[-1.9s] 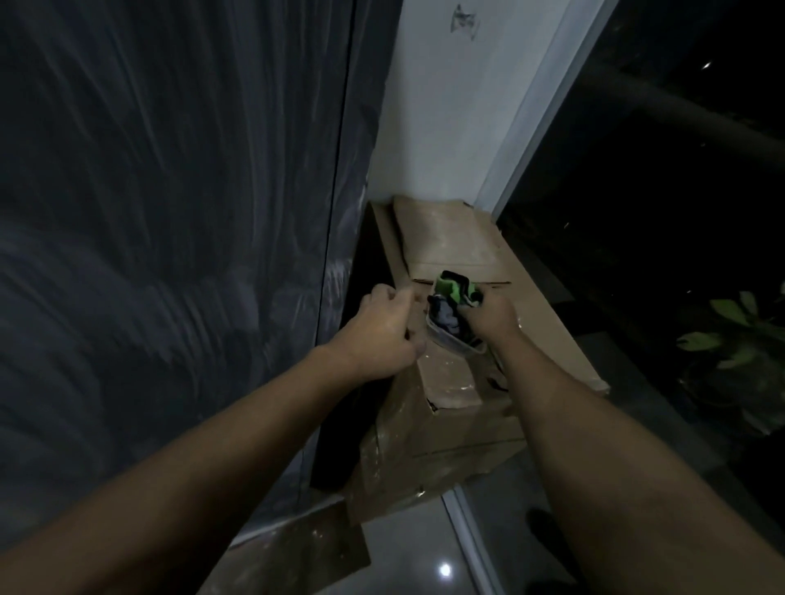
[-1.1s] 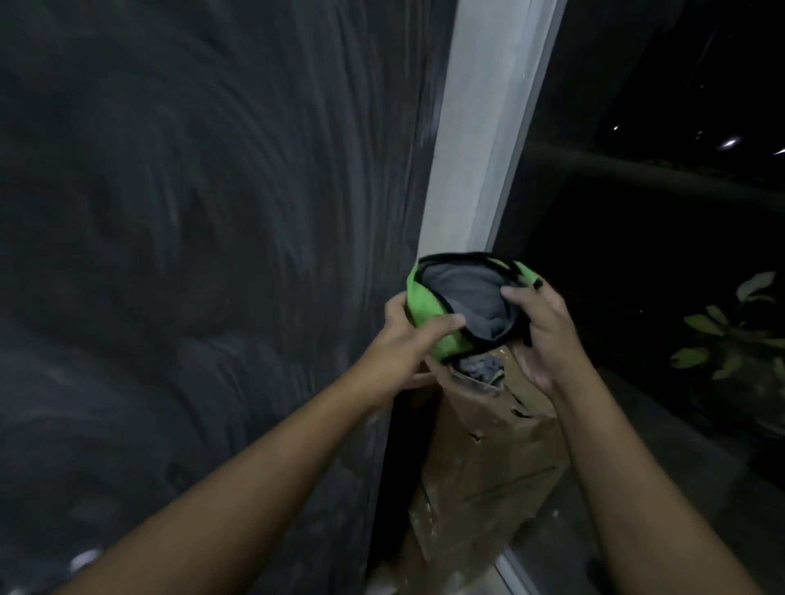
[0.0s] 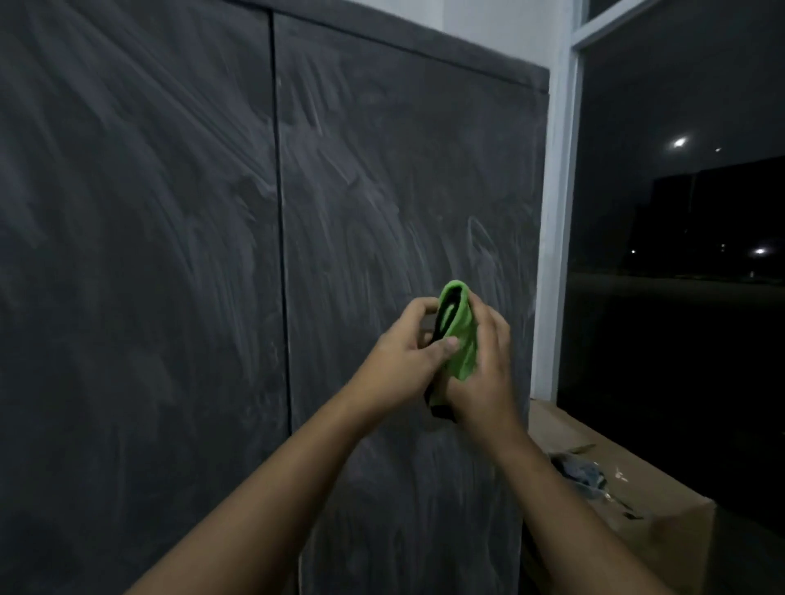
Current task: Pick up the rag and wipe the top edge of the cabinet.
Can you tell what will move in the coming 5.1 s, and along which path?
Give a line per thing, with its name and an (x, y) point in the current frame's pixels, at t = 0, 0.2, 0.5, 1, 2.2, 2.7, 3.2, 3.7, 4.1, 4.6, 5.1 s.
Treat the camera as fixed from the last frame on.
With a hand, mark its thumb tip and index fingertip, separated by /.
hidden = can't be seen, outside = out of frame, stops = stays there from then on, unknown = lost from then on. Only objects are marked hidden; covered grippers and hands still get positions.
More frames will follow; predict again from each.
green and gray rag: (456, 331) (464, 272) (489, 151) (466, 55) (392, 34) (326, 9) outside outside outside outside outside
left hand: (453, 339)/(455, 309) (442, 305)/(439, 238) (389, 208)/(399, 129) (347, 75)/outside (282, 54)/outside (254, 62)/outside outside (315, 59)/outside (327, 21)/outside outside outside
right hand: (435, 353)/(467, 293) (440, 278)/(470, 228) (475, 153)/(499, 119) (464, 65)/(471, 30) (403, 62)/(393, 16) (350, 46)/outside (269, 20)/outside (341, 17)/outside (348, 1)/outside (328, 16)/outside (280, 13)/outside

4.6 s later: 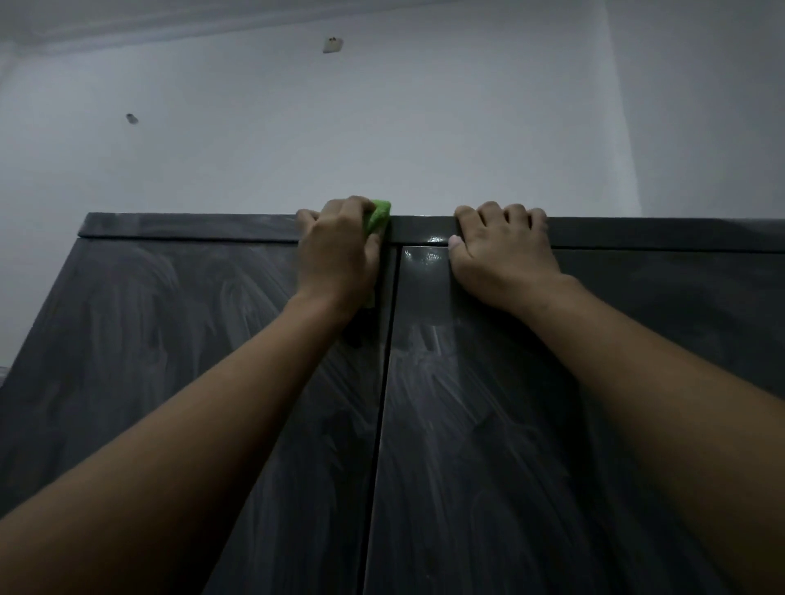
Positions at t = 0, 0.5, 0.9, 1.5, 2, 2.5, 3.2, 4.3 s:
green and gray rag: (378, 221) (310, 222) (264, 220) (191, 223) (136, 228) (102, 249) (91, 230) (71, 274)
left hand: (378, 228)/(370, 211) (303, 231)/(302, 209) (252, 231)/(255, 209) (177, 230)/(184, 211) (124, 243)/(136, 221) (89, 259)/(98, 237) (79, 222)/(86, 205) (46, 291)/(75, 259)
right hand: (456, 237)/(464, 220) (403, 246)/(406, 214) (324, 235)/(336, 211) (248, 243)/(266, 207) (232, 251)/(235, 207) (206, 244)/(207, 206) (205, 243)/(203, 204) (212, 243)/(204, 203)

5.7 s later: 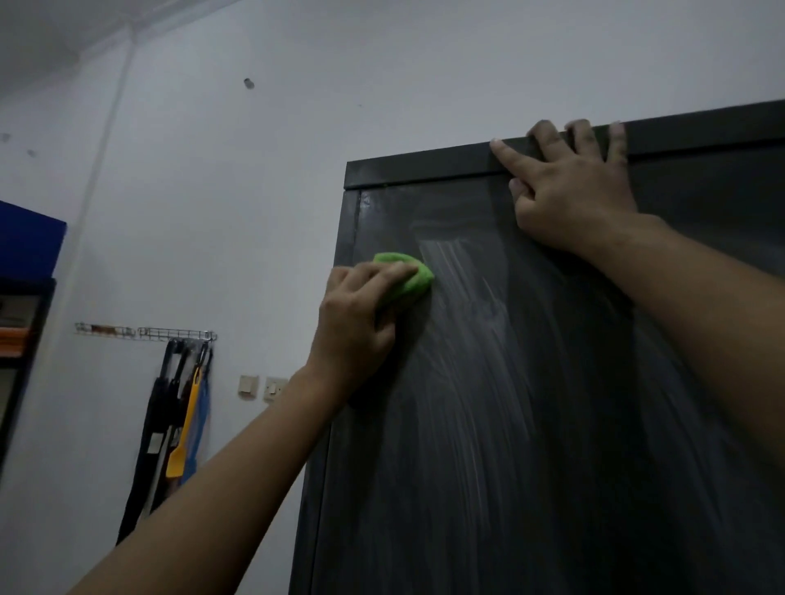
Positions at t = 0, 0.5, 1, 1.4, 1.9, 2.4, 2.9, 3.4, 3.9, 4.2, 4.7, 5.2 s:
green and gray rag: (402, 278) (425, 218) (408, 198) (475, 272) (496, 212) (362, 214) (377, 236) (517, 199) (529, 225) (494, 228) (580, 226) (653, 212)
left hand: (385, 305)/(403, 266) (420, 229)/(424, 195) (405, 185)/(402, 164) (462, 294)/(483, 261) (488, 231)/(498, 196) (350, 228)/(358, 197) (366, 222)/(363, 202) (526, 198)/(523, 177) (508, 223)/(550, 167) (451, 241)/(473, 192) (463, 259)/(480, 210) (519, 252)/(541, 193)
right hand: (516, 179)/(498, 137) (518, 178)/(497, 136) (517, 177)/(496, 134) (516, 177)/(496, 135) (535, 180)/(502, 141) (532, 196)/(479, 149) (550, 198)/(492, 144) (561, 234)/(534, 215) (500, 264)/(543, 180) (519, 255)/(491, 217) (568, 257)/(558, 225) (668, 234)/(634, 216)

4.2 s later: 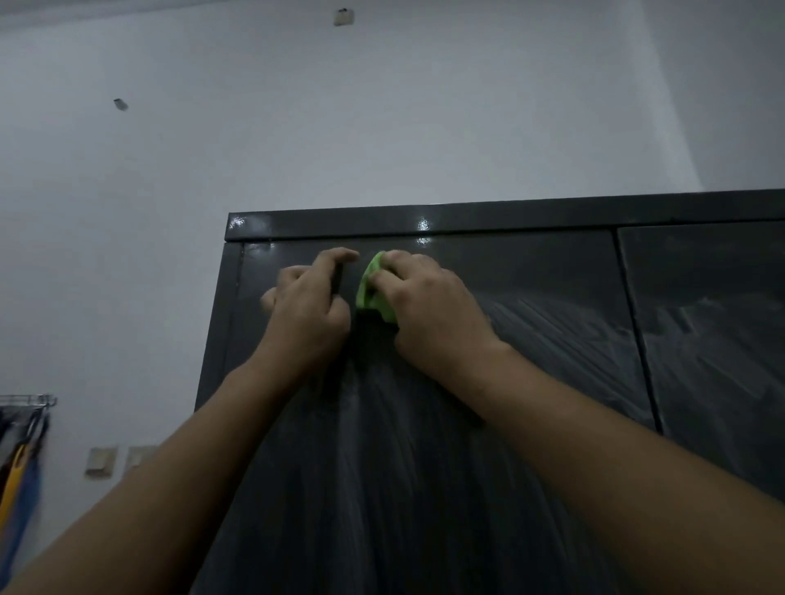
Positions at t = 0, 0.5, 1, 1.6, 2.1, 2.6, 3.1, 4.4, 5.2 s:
green and gray rag: (375, 290) (446, 291) (501, 280) (571, 320) (508, 320) (473, 330) (371, 275) (272, 403) (393, 370)
left hand: (336, 301)/(356, 255) (348, 319)/(363, 272) (398, 313)/(414, 260) (454, 315)/(462, 263) (373, 309)/(400, 273) (293, 351)/(295, 304) (208, 400)/(206, 357) (159, 450)/(192, 436) (262, 409)/(264, 357)
right hand: (399, 316)/(373, 279) (437, 320)/(430, 288) (512, 298)/(488, 281) (593, 343)/(566, 329) (469, 358)/(445, 347) (423, 363)/(391, 347) (310, 270)/(299, 253) (179, 460)/(155, 447) (347, 385)/(323, 355)

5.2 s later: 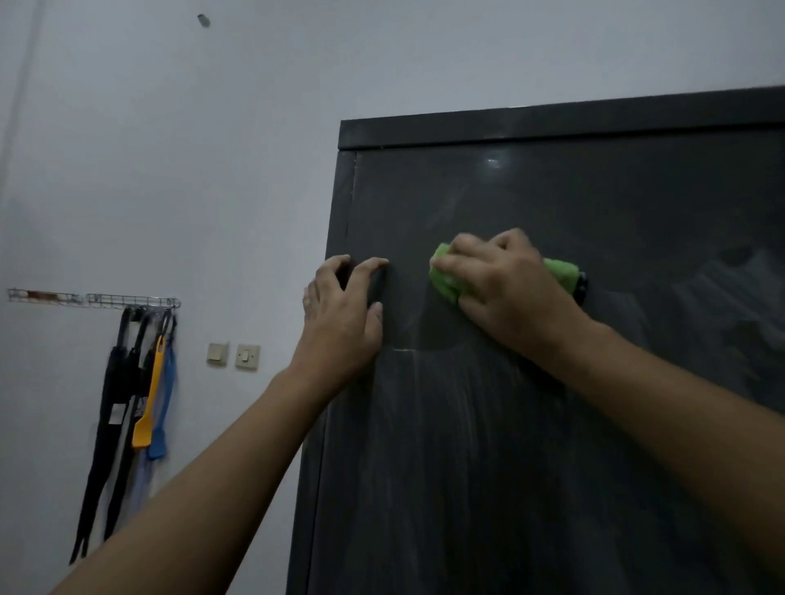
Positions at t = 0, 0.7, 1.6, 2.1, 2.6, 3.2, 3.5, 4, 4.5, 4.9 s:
green and gray rag: (503, 276) (556, 274) (447, 222) (486, 222) (728, 238) (654, 193) (716, 261) (516, 176) (714, 228) (637, 184)
left hand: (379, 304)/(379, 259) (451, 302)/(458, 253) (472, 215)/(456, 243) (536, 227)/(468, 179) (739, 270)/(718, 216) (677, 197)/(650, 166) (724, 286)/(730, 245) (513, 190)/(511, 152) (711, 268)/(724, 222) (636, 200)/(643, 165)
right hand: (458, 287)/(434, 259) (549, 285)/(519, 258) (476, 253)/(435, 205) (693, 159)/(670, 108) (764, 151)/(738, 92) (751, 151)/(738, 86) (758, 153)/(743, 87) (728, 153)/(727, 98) (744, 153)/(731, 97) (745, 149)/(733, 92)

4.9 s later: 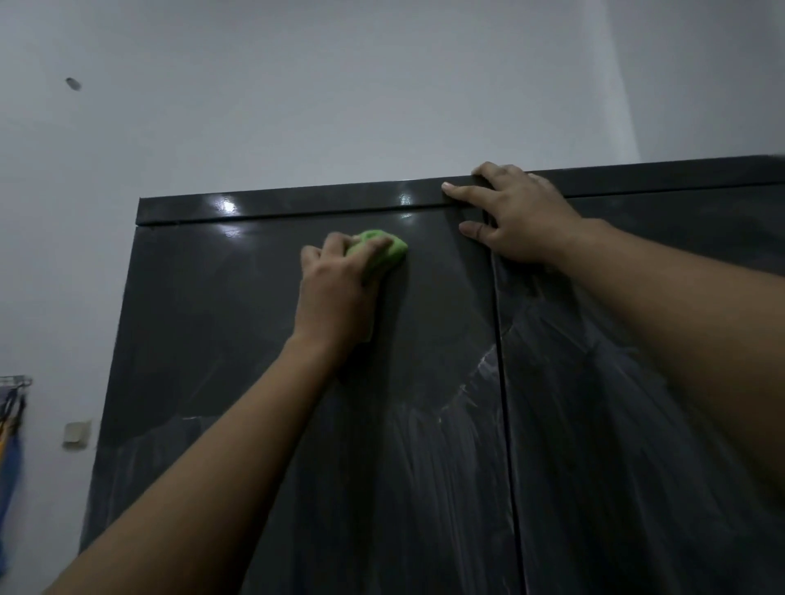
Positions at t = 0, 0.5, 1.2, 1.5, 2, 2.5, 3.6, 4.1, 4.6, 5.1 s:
green and gray rag: (380, 252) (474, 303) (452, 307) (339, 280) (212, 311) (292, 318) (225, 268) (346, 291) (345, 243) (406, 346)
left hand: (380, 265)/(385, 236) (463, 327)/(485, 293) (429, 329)/(459, 294) (326, 303)/(348, 267) (202, 336)/(208, 288) (276, 348)/(298, 302) (215, 282)/(218, 243) (340, 310)/(353, 278) (320, 261)/(346, 229) (382, 364)/(413, 340)
right hand: (459, 222)/(447, 178) (470, 217)/(464, 167) (470, 216)/(465, 173) (463, 233)/(463, 175) (354, 262)/(360, 199) (354, 261)/(359, 208) (355, 265)/(361, 213) (381, 263)/(358, 218) (423, 245)/(368, 225) (432, 235)/(377, 210)

